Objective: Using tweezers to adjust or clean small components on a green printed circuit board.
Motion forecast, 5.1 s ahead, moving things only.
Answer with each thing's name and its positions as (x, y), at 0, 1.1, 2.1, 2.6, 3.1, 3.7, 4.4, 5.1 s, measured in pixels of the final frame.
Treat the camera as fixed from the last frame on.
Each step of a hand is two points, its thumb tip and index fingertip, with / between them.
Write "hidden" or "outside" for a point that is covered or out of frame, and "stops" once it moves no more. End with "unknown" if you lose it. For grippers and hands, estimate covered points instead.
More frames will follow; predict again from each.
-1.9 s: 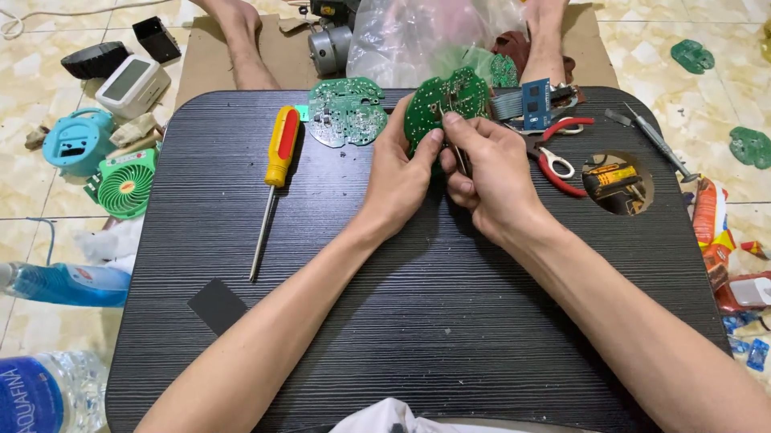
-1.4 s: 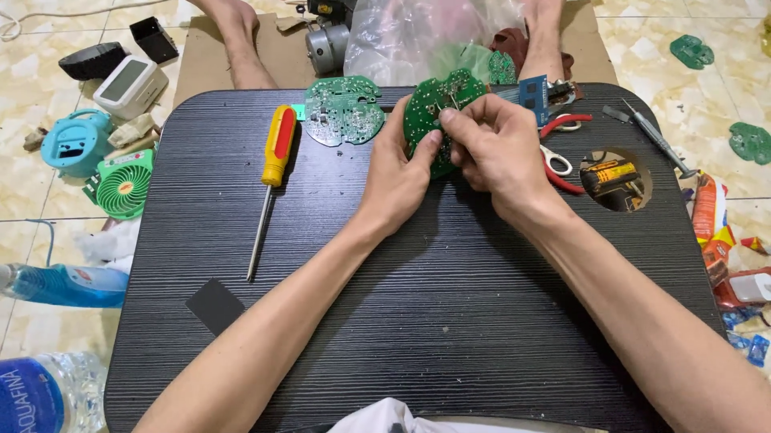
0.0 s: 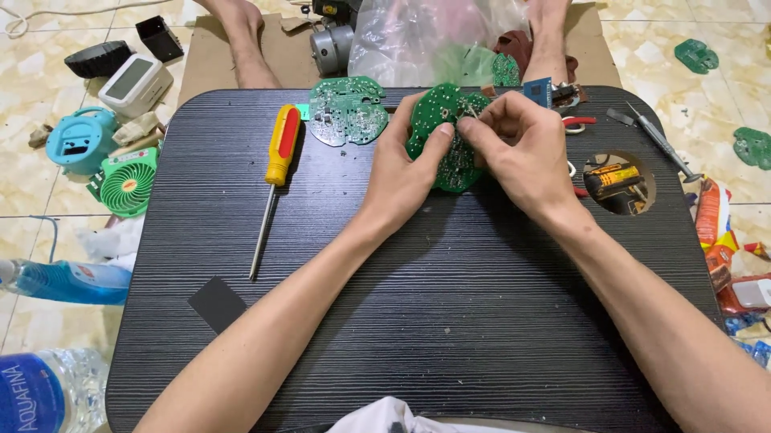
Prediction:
green circuit board: (451, 136) (443, 144) (434, 152) stops
metal tweezers: (477, 121) (494, 122) (477, 138) (468, 144) (477, 141) (475, 142) (476, 139) (470, 145)
left hand: (446, 125)/(446, 93) (445, 134)/(421, 72) (442, 117)/(439, 88) (436, 122)/(435, 95) (442, 122)/(436, 107) (436, 122)/(437, 111) stops
right hand: (462, 122)/(474, 132) (482, 118)/(481, 113) (465, 139)/(471, 134) (468, 141)/(472, 146) (468, 138)/(477, 142) (467, 139)/(476, 146) (468, 138)/(482, 146) (468, 145)/(480, 152)

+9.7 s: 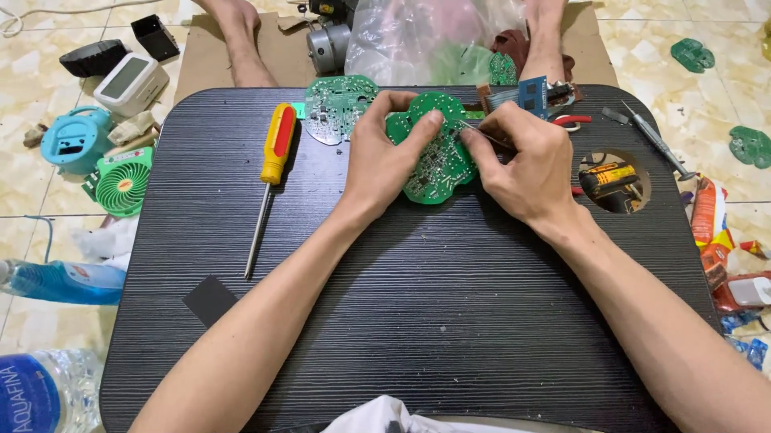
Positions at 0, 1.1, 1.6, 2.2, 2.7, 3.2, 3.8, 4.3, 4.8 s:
metal tweezers: (484, 133) (477, 135) (475, 135) (470, 142) (471, 139) (470, 135) (468, 142) stops
left hand: (439, 116)/(422, 100) (454, 140)/(439, 114) (441, 136)/(438, 108) (443, 139)/(442, 112) (442, 131)/(438, 106) (444, 136)/(440, 110) (440, 138)/(440, 112) stops
right hand: (465, 129)/(479, 138) (464, 127)/(478, 144) (468, 131)/(474, 132) (463, 140)/(475, 147) (463, 137)/(475, 143) (462, 132)/(474, 141) (460, 140)/(474, 153) (463, 132)/(480, 149) (460, 140)/(475, 155)

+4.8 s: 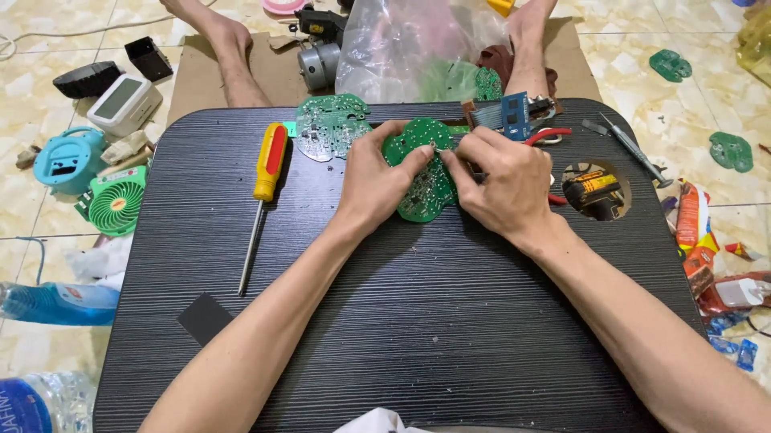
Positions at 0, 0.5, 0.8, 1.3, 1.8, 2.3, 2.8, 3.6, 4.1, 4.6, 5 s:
green circuit board: (422, 168) (424, 168) (423, 168) (422, 166) (420, 166) (420, 163) (419, 164) (419, 165) (418, 153) (419, 142) (418, 141)
metal tweezers: (455, 154) (456, 147) (455, 147) (454, 146) (453, 151) (460, 148) (454, 148) (454, 157) (469, 140) (472, 140) (464, 136)
left hand: (429, 153)/(425, 131) (430, 151)/(427, 128) (429, 151)/(425, 129) (427, 150)/(423, 126) (431, 152)/(426, 124) (425, 141)/(413, 104) (426, 144)/(419, 104) (425, 143)/(417, 109) (436, 144)/(411, 107) (425, 124)/(419, 131) (431, 138)/(424, 133)
right hand: (446, 152)/(461, 166) (451, 142)/(465, 159) (448, 144)/(464, 159) (450, 140)/(461, 158) (444, 148)/(461, 163) (452, 143)/(470, 157) (444, 143)/(461, 159) (446, 151)/(461, 167) (452, 134)/(462, 145) stops

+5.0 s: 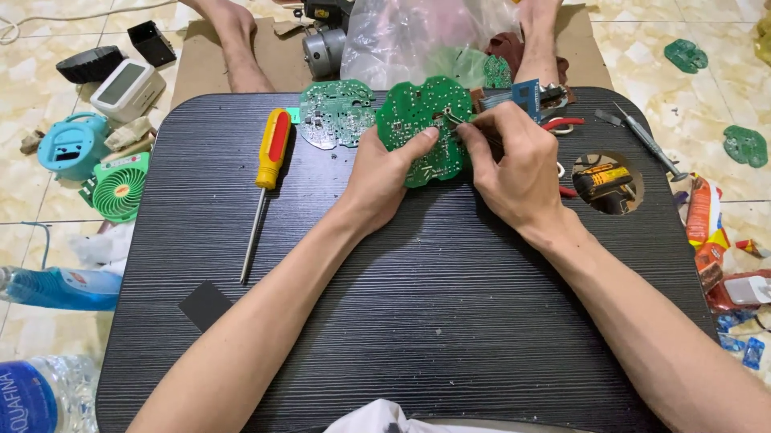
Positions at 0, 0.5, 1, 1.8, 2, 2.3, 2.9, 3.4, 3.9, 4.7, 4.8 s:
left hand: (439, 127)/(432, 122) (442, 133)/(442, 128) (443, 138)/(442, 129) (437, 137)/(433, 123) (434, 142)/(432, 127) (434, 143)/(432, 127) (433, 140)/(429, 124) (438, 136)/(428, 122) (437, 125)/(425, 121) stops
right hand: (458, 124)/(471, 131) (463, 124)/(475, 137) (462, 128)/(474, 144) (464, 124)/(477, 141) (459, 133)/(476, 151) (462, 133)/(475, 152) (459, 132)/(472, 146) (462, 125)/(477, 136) (467, 116)/(480, 130) stops

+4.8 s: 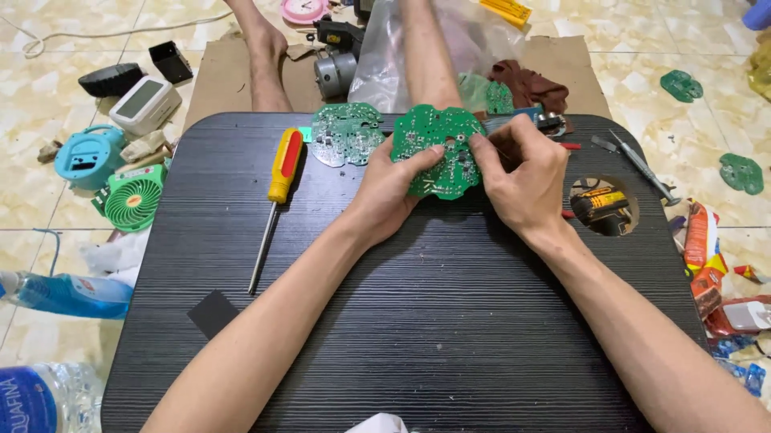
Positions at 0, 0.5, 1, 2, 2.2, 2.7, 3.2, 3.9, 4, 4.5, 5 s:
green circuit board: (438, 150) (441, 152) (434, 141) (423, 122) (418, 116) (417, 113) (416, 116) (421, 111) (421, 110) (415, 108) (411, 109)
metal tweezers: (489, 142) (500, 130) (494, 129) (476, 147) (471, 148) (467, 146) (461, 154) (459, 146) (458, 146) (458, 159) (455, 169)
left hand: (443, 145)/(433, 134) (445, 151)/(432, 134) (438, 137)/(420, 111) (412, 113)/(422, 118) (409, 109)/(417, 122) (422, 123)/(423, 127) (415, 117)/(423, 123) (429, 126)/(431, 122) stops
right hand: (472, 136)/(486, 147) (487, 130)/(493, 140) (489, 133)/(485, 125) (465, 148)/(469, 148) (466, 151)/(471, 153) (468, 152)/(473, 154) (455, 158)/(464, 160) (456, 153)/(461, 161) (458, 153)/(462, 160) (452, 141)/(456, 158) (450, 141)/(452, 163)

